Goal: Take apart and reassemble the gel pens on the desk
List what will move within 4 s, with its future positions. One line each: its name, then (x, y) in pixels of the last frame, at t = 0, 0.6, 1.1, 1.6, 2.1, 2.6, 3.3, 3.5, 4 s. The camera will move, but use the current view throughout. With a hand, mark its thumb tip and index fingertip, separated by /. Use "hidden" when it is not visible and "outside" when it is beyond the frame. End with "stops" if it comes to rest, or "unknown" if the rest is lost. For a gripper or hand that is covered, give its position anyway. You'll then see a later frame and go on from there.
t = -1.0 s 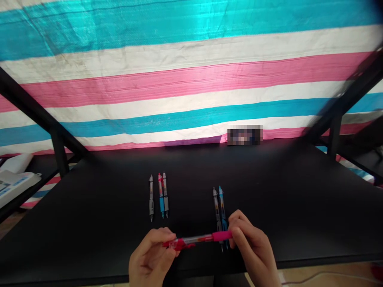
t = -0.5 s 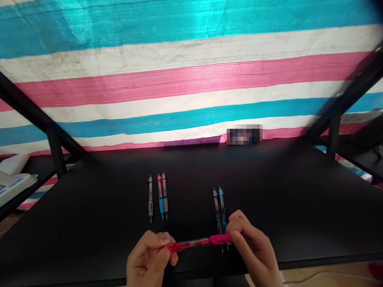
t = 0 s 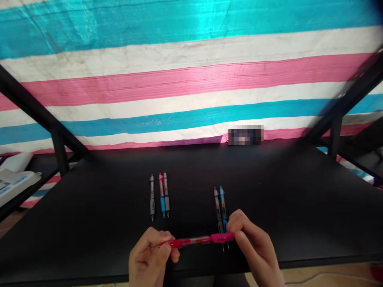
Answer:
pink gel pen: (199, 240) (201, 240) (201, 231) (202, 229) (203, 232) (203, 234) stops
left hand: (167, 240)/(170, 242) (169, 240)/(171, 243) (154, 231)/(151, 252) (152, 229)/(145, 254) (153, 228)/(146, 253) (158, 229)/(154, 251) (167, 231)/(169, 247) stops
right hand: (233, 231)/(233, 244) (233, 227)/(233, 245) (238, 228)/(238, 223) (244, 226)/(245, 224) (244, 228)/(245, 228) (236, 234)/(237, 234) (229, 235)/(227, 236) (230, 236)/(224, 232) (227, 237)/(225, 234)

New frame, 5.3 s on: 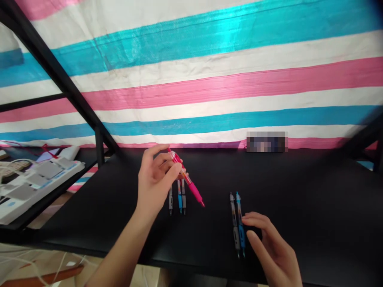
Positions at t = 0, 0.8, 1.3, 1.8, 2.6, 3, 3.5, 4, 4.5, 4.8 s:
pink gel pen: (187, 179) (188, 181) (188, 183) (187, 185) (189, 191) stops
grey gel pen: (235, 224) (235, 224) (235, 224) (235, 224) (235, 224) (230, 223) (216, 229) (226, 232) (217, 231) (215, 231)
left hand: (184, 165)/(170, 150) (189, 168)/(184, 159) (189, 168)/(184, 161) (188, 169)/(185, 162) (187, 178)/(191, 169) (213, 232)/(236, 226) (217, 230)/(229, 234) (200, 230)/(214, 224) (191, 223)/(202, 228) (189, 218)/(199, 230)
right hand: (247, 232)/(242, 227) (252, 234)/(248, 235) unknown

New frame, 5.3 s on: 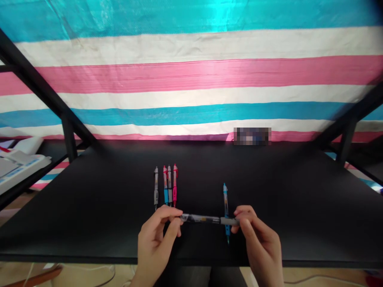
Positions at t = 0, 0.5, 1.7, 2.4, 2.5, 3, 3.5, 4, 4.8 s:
left hand: (176, 217)/(182, 214) (175, 215)/(178, 221) (168, 216)/(171, 221) (169, 216)/(172, 221) (169, 216)/(172, 221) (164, 211)/(166, 218) (159, 209)/(160, 219) (162, 210)/(165, 219) (173, 214)/(175, 221)
right hand: (237, 218)/(234, 234) (237, 222)/(237, 240) (241, 220)/(236, 234) (236, 222)/(234, 227) (237, 221)/(233, 232) (244, 220)/(242, 217) (259, 217)/(257, 217) (258, 217)/(254, 217) (239, 226)/(231, 229)

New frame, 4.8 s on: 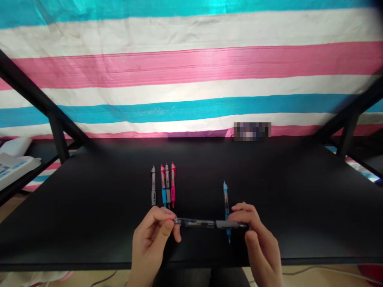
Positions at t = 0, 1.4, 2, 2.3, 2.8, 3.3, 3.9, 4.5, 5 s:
grey gel pen: (209, 224) (203, 221) (200, 223) (201, 225) (202, 230) (199, 227) (201, 215) (177, 181) (169, 183)
left hand: (170, 217)/(173, 224) (166, 214)/(169, 221) (166, 214)/(167, 221) (166, 216)/(168, 223) (163, 220)/(167, 227) (161, 217)/(169, 219) (191, 177)/(174, 161) (182, 159)/(170, 146) (178, 162)/(171, 150)
right hand: (240, 226)/(231, 229) (229, 224)/(227, 222) (226, 225)/(225, 226) (227, 225)/(226, 230) (229, 226)/(230, 237) (227, 224)/(224, 228) (231, 221)/(226, 222) (233, 218)/(230, 224) (236, 220)/(233, 224)

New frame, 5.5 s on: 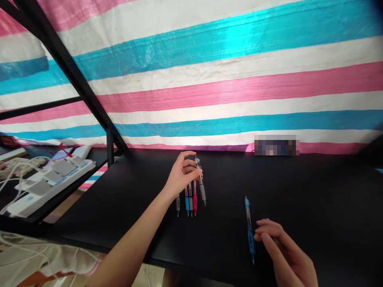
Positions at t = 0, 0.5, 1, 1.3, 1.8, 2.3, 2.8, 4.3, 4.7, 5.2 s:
grey gel pen: (201, 182) (199, 191) (213, 191) stops
blue gel pen: (250, 230) (250, 230) (250, 230) (250, 230) (220, 222) (225, 236) (231, 237) (226, 232) (227, 231) (232, 230)
left hand: (203, 170)/(196, 157) (203, 180)/(203, 169) (201, 179)/(204, 170) (232, 214)/(245, 208) (236, 230)/(249, 232) (211, 233)/(221, 236) (207, 231)/(211, 232) (197, 223)/(197, 224) (197, 223)/(198, 224) (181, 218)/(184, 218)
right hand: (261, 236)/(257, 240) (262, 236)/(257, 241) (262, 236)/(258, 240) (270, 233)/(266, 240) (251, 235)/(246, 239) (246, 238)/(241, 244) (264, 235)/(266, 260) (259, 238)/(257, 244) (260, 231)/(256, 250) (289, 239)/(282, 236)

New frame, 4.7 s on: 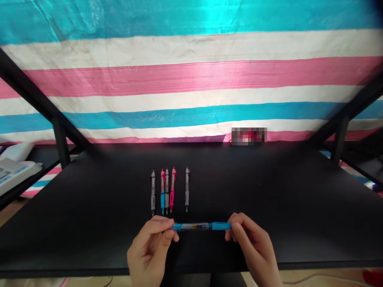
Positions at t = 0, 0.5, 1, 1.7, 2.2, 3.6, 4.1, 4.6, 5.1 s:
blue gel pen: (203, 226) (207, 227) (207, 226) (201, 226) (202, 226) (205, 232) (204, 216) (179, 162) (178, 171)
left hand: (170, 226)/(171, 227) (150, 224)/(154, 224) (156, 224)/(159, 225) (166, 224)/(169, 225) (166, 223)/(169, 225) unknown
right hand: (233, 222)/(230, 240) (258, 227)/(252, 224) (254, 227)/(250, 225) (228, 233)/(226, 224) (229, 231)/(225, 231) (231, 229)/(231, 250) unknown

